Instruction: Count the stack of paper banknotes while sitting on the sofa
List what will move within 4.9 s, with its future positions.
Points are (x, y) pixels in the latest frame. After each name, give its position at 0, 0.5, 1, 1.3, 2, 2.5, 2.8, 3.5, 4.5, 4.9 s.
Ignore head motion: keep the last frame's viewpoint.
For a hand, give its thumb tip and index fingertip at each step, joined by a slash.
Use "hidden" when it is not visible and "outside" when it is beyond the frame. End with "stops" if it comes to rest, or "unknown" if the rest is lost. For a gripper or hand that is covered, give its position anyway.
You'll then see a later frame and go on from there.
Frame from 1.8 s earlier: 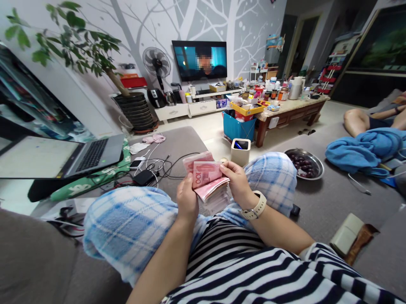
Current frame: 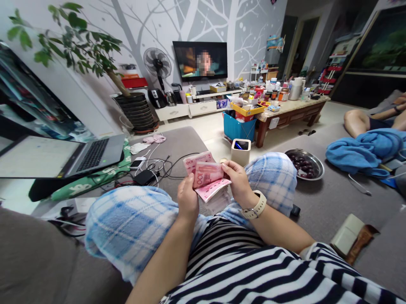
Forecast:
left hand: (194, 173)/(199, 178) (195, 172)/(200, 177) (195, 173)/(198, 177) (194, 173)/(197, 177) (195, 172)/(199, 176) (202, 174)/(202, 171) (192, 173)/(198, 175) stops

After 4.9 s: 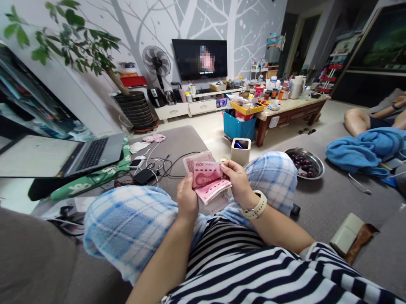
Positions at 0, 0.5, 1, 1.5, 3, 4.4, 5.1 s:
left hand: (190, 174)/(197, 176) (192, 172)/(197, 176) (201, 173)/(203, 171) (191, 174)/(195, 176) stops

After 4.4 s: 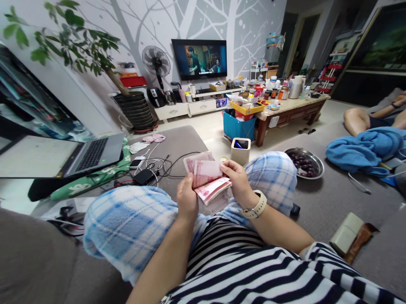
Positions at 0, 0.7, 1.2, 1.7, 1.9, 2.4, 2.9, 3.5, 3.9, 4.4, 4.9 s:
left hand: (192, 172)/(197, 176) (190, 174)/(195, 177) (192, 173)/(196, 177) (192, 173)/(196, 178) (191, 174)/(195, 176) (194, 173)/(197, 175) (201, 173)/(203, 172) (200, 174)/(203, 173) (194, 172)/(199, 178) (197, 177)/(200, 176) (192, 172)/(199, 176)

